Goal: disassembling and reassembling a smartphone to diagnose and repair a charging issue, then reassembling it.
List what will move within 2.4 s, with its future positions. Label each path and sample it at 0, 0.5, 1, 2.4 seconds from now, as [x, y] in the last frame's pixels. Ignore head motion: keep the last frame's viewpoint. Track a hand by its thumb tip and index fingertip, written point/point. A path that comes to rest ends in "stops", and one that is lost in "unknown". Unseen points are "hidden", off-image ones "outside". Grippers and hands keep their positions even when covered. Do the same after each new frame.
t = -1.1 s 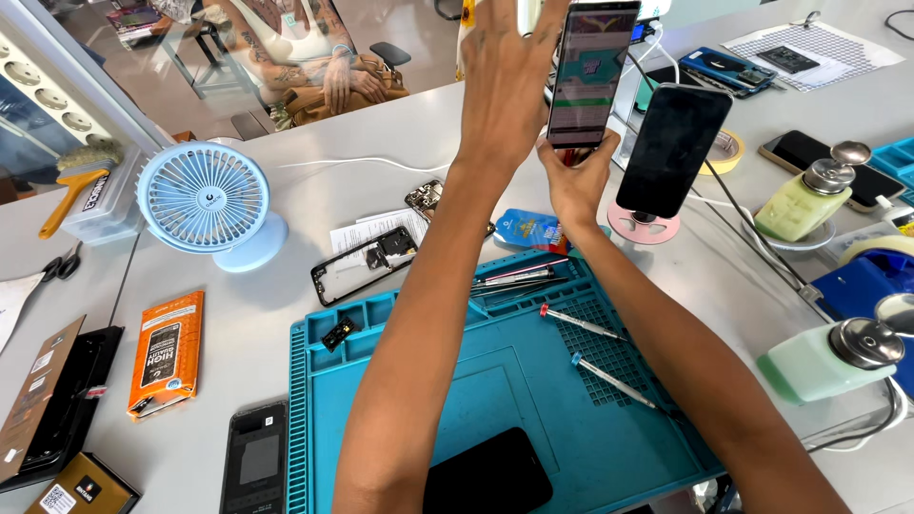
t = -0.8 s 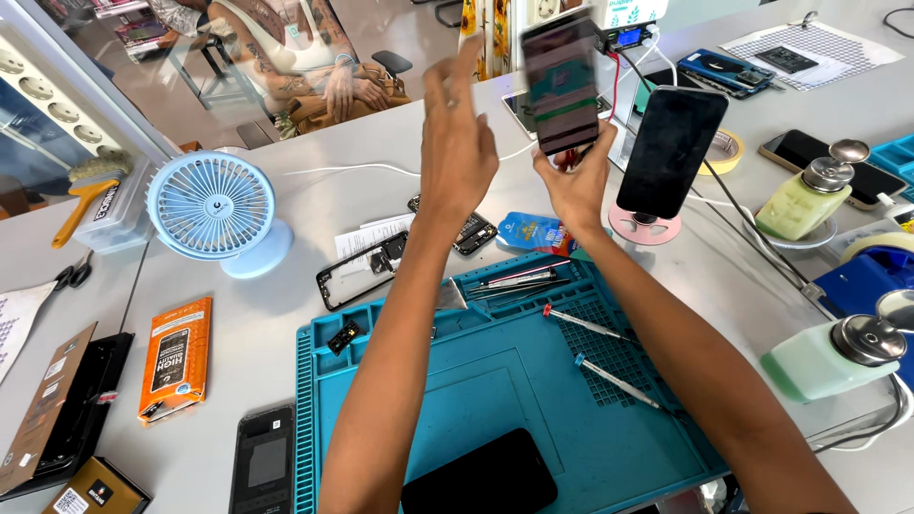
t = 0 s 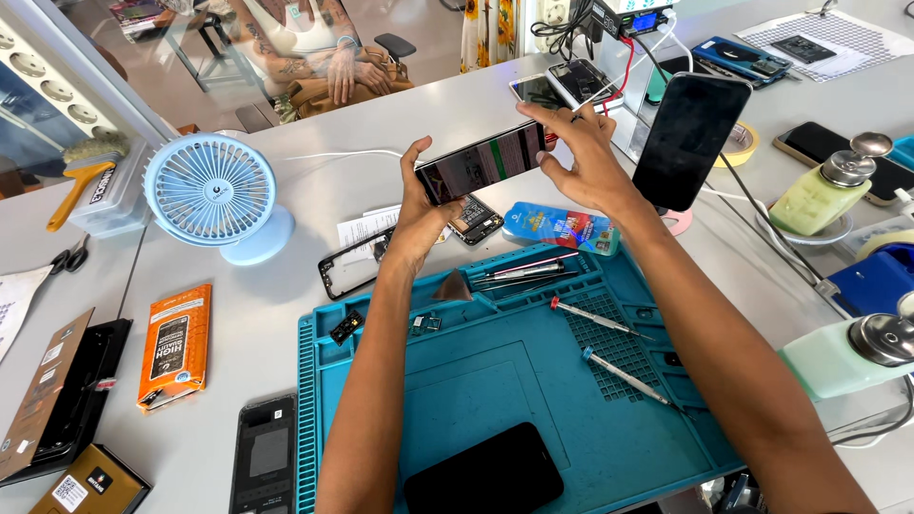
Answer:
smartphone with lit screen: [481, 163] [480, 163] [481, 164] [536, 77]
left hand: [458, 213]/[429, 142] [458, 210]/[429, 140] [456, 209]/[426, 140] [510, 123]/[477, 34]
right hand: [539, 159]/[519, 108] [544, 163]/[521, 110] [540, 157]/[522, 111] [543, 139]/[591, 75]

